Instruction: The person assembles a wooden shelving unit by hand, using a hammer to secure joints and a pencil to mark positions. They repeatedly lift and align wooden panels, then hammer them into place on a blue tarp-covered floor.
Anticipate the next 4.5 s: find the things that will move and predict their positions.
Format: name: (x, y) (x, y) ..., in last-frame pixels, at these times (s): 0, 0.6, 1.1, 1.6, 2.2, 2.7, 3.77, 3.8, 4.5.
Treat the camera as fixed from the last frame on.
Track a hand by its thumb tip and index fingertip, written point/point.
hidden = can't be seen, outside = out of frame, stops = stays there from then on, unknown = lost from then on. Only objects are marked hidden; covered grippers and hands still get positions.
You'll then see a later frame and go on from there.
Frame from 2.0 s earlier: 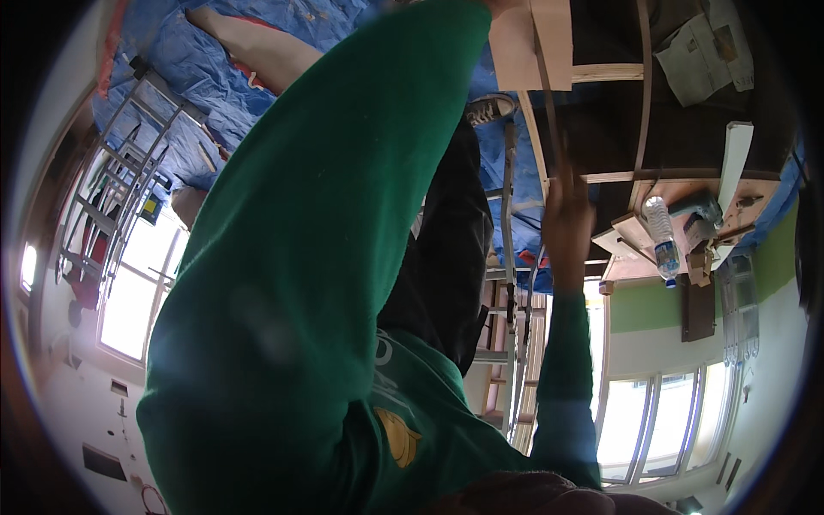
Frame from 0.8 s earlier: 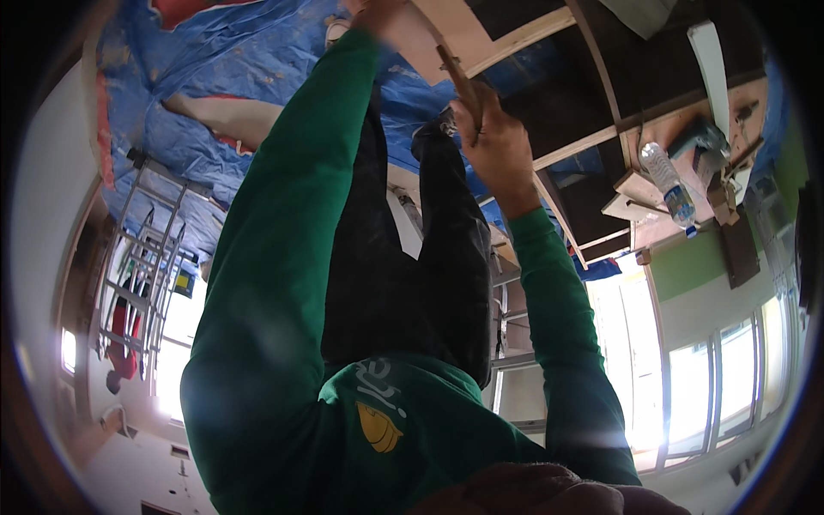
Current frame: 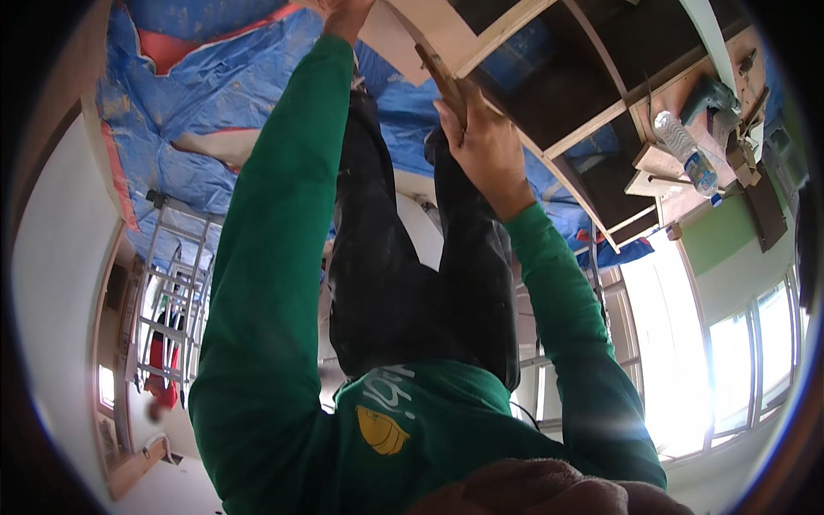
hand saw with wooden handle: (420, 46) (505, 159) (436, 63) (421, 28) (414, 32) (424, 33) (442, 62) (428, 38) (430, 52)
right hand: (440, 105)/(461, 81) (529, 242)/(547, 209) (477, 136)/(490, 111) (447, 83)/(464, 63) (448, 96)/(468, 78) (451, 89)/(470, 73) (480, 137)/(496, 116) (462, 110)/(479, 93) (460, 121)/(477, 103)

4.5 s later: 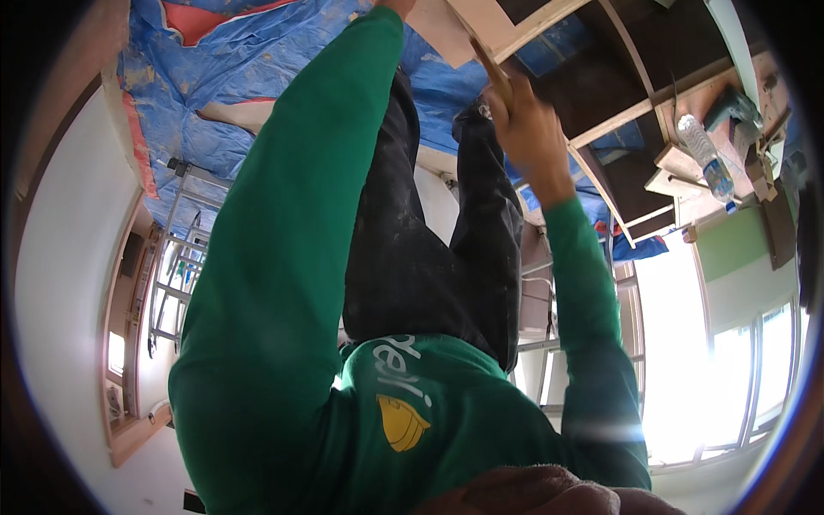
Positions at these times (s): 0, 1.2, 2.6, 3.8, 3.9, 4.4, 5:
hand saw with wooden handle: (471, 39) (453, 21) (502, 74) (537, 140) (538, 136) (501, 93) (461, 45)
narrow wooden boards: (458, 26) (449, 14) outside outside outside outside (401, 8)
right hand: (497, 106)/(513, 91) (473, 60)/(492, 48) (539, 162)/(557, 137) (556, 217)/(573, 179) (565, 220)/(582, 183) (538, 175)/(551, 141) (501, 103)/(514, 80)

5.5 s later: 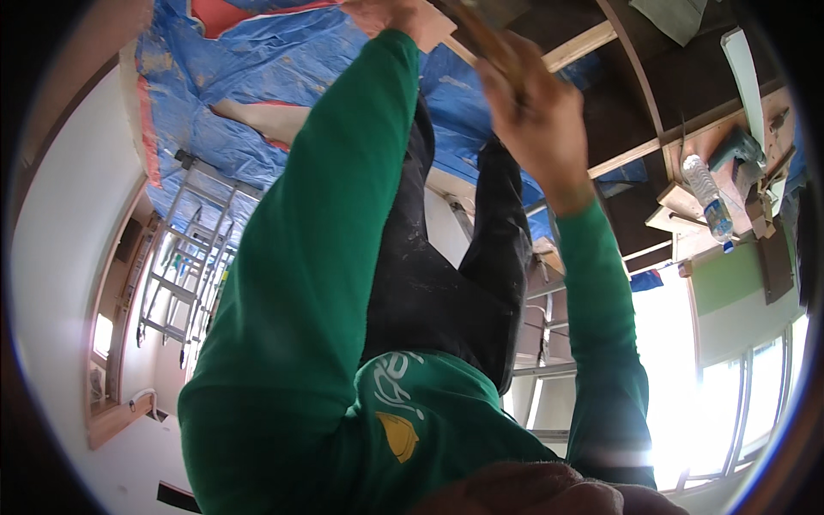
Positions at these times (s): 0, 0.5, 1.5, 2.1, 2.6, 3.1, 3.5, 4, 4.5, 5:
hand saw with wooden handle: (461, 15) (612, 80) (565, 119) (652, 192) (639, 179) (657, 165) (650, 133) (673, 144) (686, 132) (686, 132)
narrow wooden boards: (418, 21) outside outside outside outside outside outside (486, 124) (550, 250) (553, 312)
left hand: outside outside outside outside outside outside outside (484, 164)/(476, 113) (520, 291)/(552, 225) (525, 340)/(555, 289)
right hand: (494, 73)/(513, 43) (612, 203)/(590, 199) (528, 218)/(542, 190) (600, 284)/(582, 253) (606, 253)/(591, 232) (624, 184)/(651, 194) (603, 154)/(632, 161) (601, 182)/(604, 179) (551, 280)/(555, 234) (553, 331)/(550, 293)

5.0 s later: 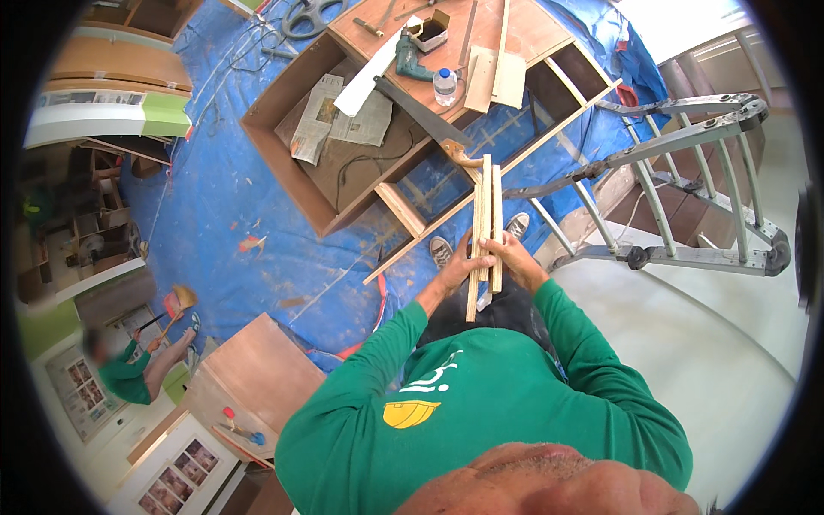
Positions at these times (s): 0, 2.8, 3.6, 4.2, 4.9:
narrow wooden boards: (485, 236) hidden (775, 160) hidden (776, 189)
wide plywood panel: (509, 80) (509, 80) (542, 122) (626, 92) hidden
left hand: (490, 260)/(483, 230) (503, 114)/(482, 110) (554, 110)/(553, 99) (638, 97)/(634, 80) unknown

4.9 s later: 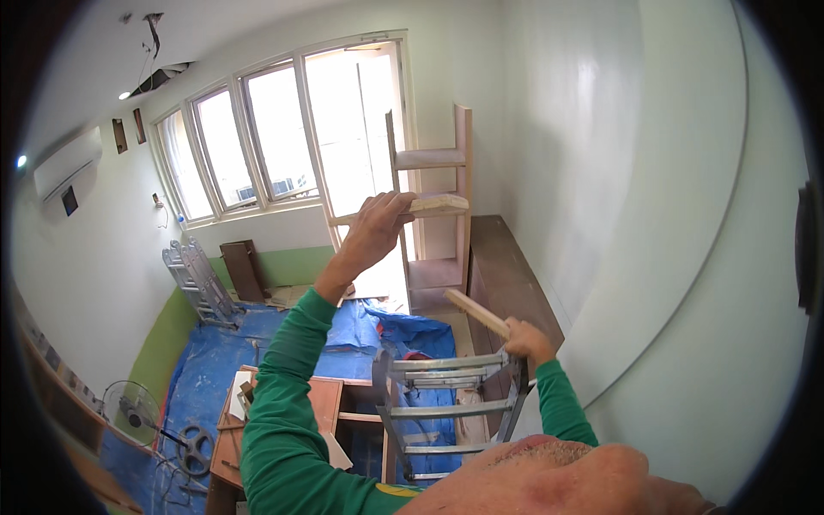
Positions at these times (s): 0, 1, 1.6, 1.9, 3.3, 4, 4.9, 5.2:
narrow wooden boards: (483, 315) (491, 325) (483, 321) (472, 330) (464, 329) stops
wide plywood panel: (406, 209) (403, 342) (404, 348) (401, 353) hidden hidden hidden hidden
left hand: (411, 218)/(412, 201) (398, 342)/(401, 331) (397, 346)/(404, 334) (387, 354)/(400, 337) unknown
right hand: (510, 343)/(511, 327) (523, 345)/(515, 328) (521, 346)/(515, 331) (515, 358)/(509, 338) (498, 354)/(502, 342) (495, 347)/(500, 337) (494, 343)/(501, 332) (491, 341)/(499, 331)

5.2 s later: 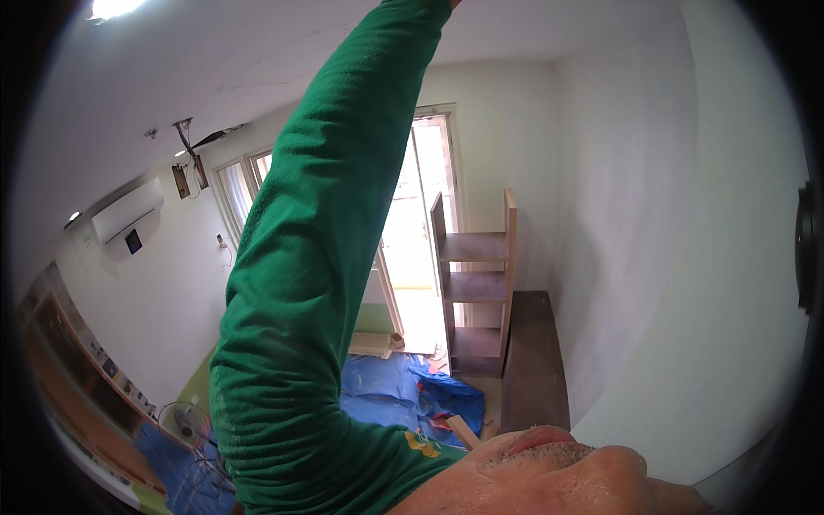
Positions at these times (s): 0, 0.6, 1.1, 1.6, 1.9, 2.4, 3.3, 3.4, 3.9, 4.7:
narrow wooden boards: (463, 431) (462, 430) (530, 312) (519, 236) (582, 236) (570, 237) (596, 150) (603, 133) (563, 23) (538, 10)
wide plywood panel: hidden hidden (453, 105) (454, 271) (502, 253) (489, 258) (500, 145) (514, 119) (458, 7) (449, 2)
left hand: outside outside (420, 115)/(404, 91) (411, 293)/(410, 287) (461, 57)/(500, 43) outside (467, 153)/(456, 120) (462, 131)/(453, 115) outside outside
right hand: (484, 449)/(493, 441) (481, 445)/(493, 438) (507, 335)/(509, 329) (498, 241)/(487, 233) (546, 239)/(544, 226) (533, 244)/(529, 236) (546, 137)/(561, 136) (555, 110)/(570, 108) (531, 7)/(533, 7) outside

